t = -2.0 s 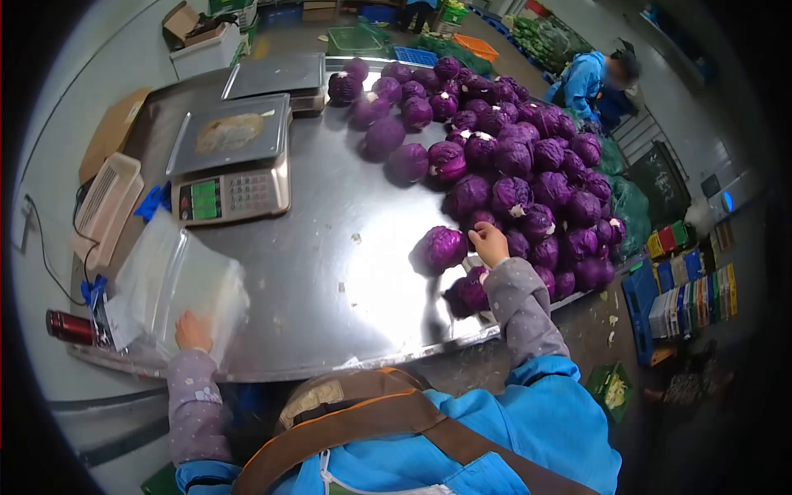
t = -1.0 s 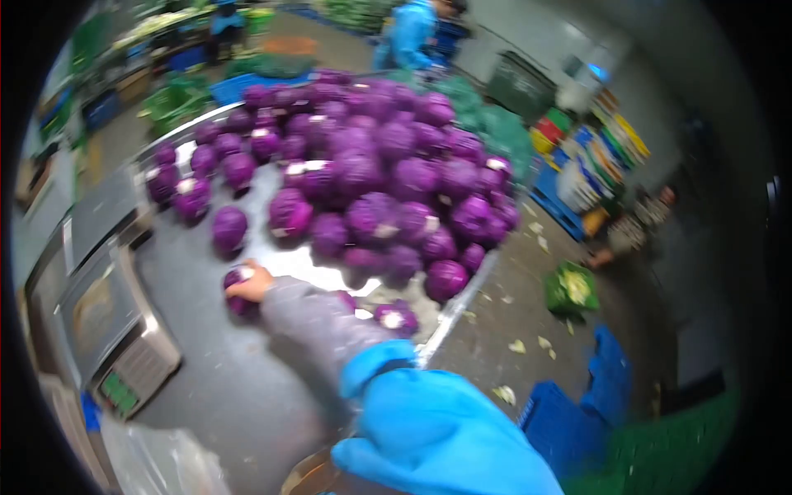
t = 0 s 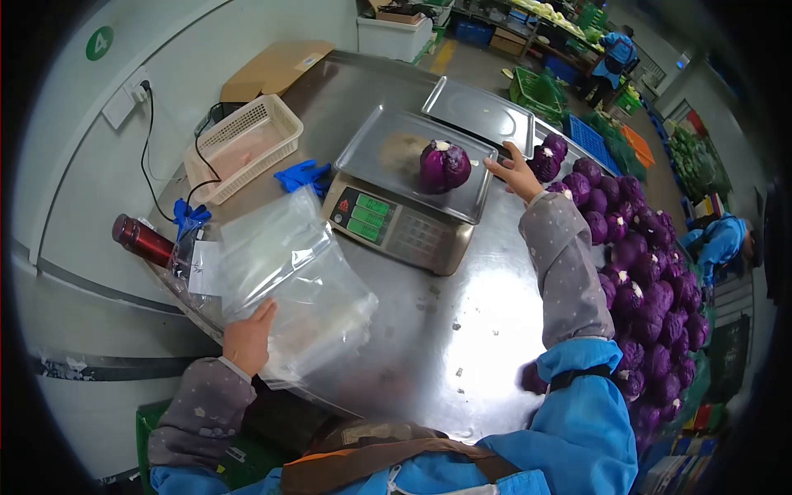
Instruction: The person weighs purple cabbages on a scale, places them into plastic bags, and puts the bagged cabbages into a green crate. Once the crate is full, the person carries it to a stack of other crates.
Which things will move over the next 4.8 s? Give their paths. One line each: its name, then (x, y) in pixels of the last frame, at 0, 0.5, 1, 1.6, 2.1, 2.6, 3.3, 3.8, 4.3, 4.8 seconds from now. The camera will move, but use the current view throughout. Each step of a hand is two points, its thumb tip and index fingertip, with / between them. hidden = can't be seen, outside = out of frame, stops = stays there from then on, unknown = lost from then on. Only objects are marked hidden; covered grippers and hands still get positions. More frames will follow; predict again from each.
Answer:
small purple cabbage: (444, 166) (445, 164) (436, 394) (445, 451) (404, 462) (398, 445) (414, 407) (195, 489) (183, 452) hidden
clear plastic bag: (301, 291) (320, 295) (458, 379) (414, 455) (402, 486) (394, 445) (425, 405) (195, 477) (178, 453) hidden
left hand: (260, 340)/(275, 309) (309, 352)/(326, 324) (424, 420)/(456, 388) (360, 486)/(358, 459) outside (381, 475)/(393, 464) (408, 412)/(409, 384) outside/(176, 471) (204, 462)/(197, 458) (229, 375)/(227, 364)
right hand: (484, 160)/(505, 146) (433, 152)/(444, 142) (455, 384)/(442, 366) (462, 462)/(461, 442) outside (495, 487)/(502, 466) (434, 406)/(424, 391) outside/(221, 480) (264, 482)/(257, 473) (537, 356)/(559, 337)

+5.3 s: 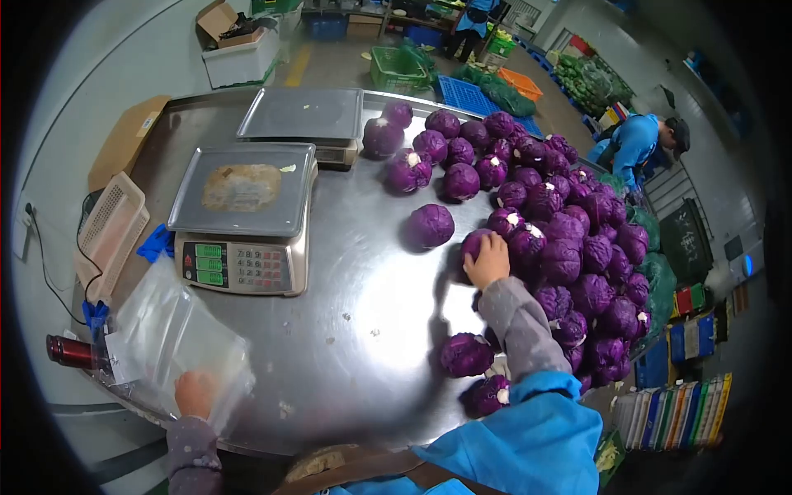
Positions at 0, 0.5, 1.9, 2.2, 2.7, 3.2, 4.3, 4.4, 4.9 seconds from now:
large purple cabbage: (479, 249) (453, 271) (336, 462) (366, 481) (357, 439) (341, 435) (331, 483) (336, 494) (324, 488)
clear plastic bag: (186, 353) (187, 354) (298, 434) (341, 463) (352, 424) (347, 436) (337, 494) outside outside
left hand: (207, 388)/(197, 380) (199, 410)/(198, 409) (303, 481)/(293, 456) (329, 492)/(332, 464) (318, 451)/(317, 439) (354, 471)/(360, 436) outside outside outside
right hand: (469, 258)/(482, 235) (446, 276)/(465, 245) (348, 437)/(322, 439) (389, 476)/(364, 454) (371, 454)/(379, 419) (367, 458)/(371, 419) outside outside outside

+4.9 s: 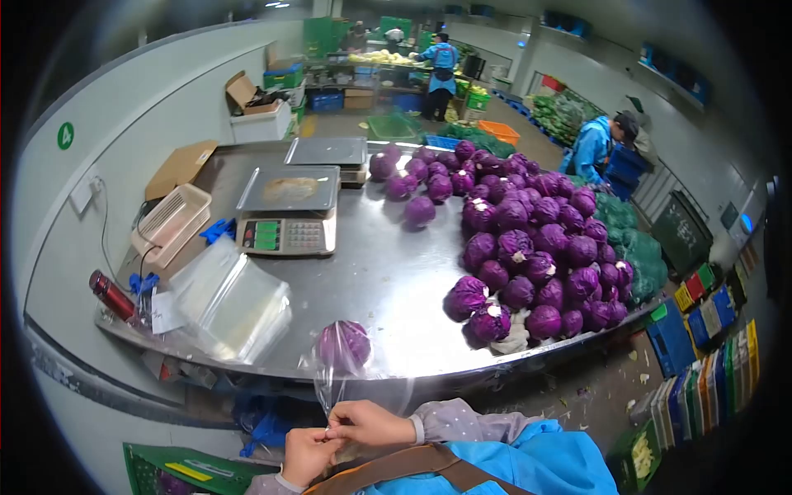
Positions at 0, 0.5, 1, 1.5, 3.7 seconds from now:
large purple cabbage: (343, 346) (336, 344) (352, 344) (320, 346) hidden
clear plastic bag: (353, 369) (339, 355) (345, 348) (321, 344) hidden
left hand: (335, 444)/(339, 434) (337, 381)/(347, 374) (320, 343)/(329, 357) (306, 362)/(282, 330) unknown
right hand: (329, 431)/(337, 427) (467, 386)/(456, 363) (375, 324)/(383, 336) (333, 335)/(327, 337) unknown

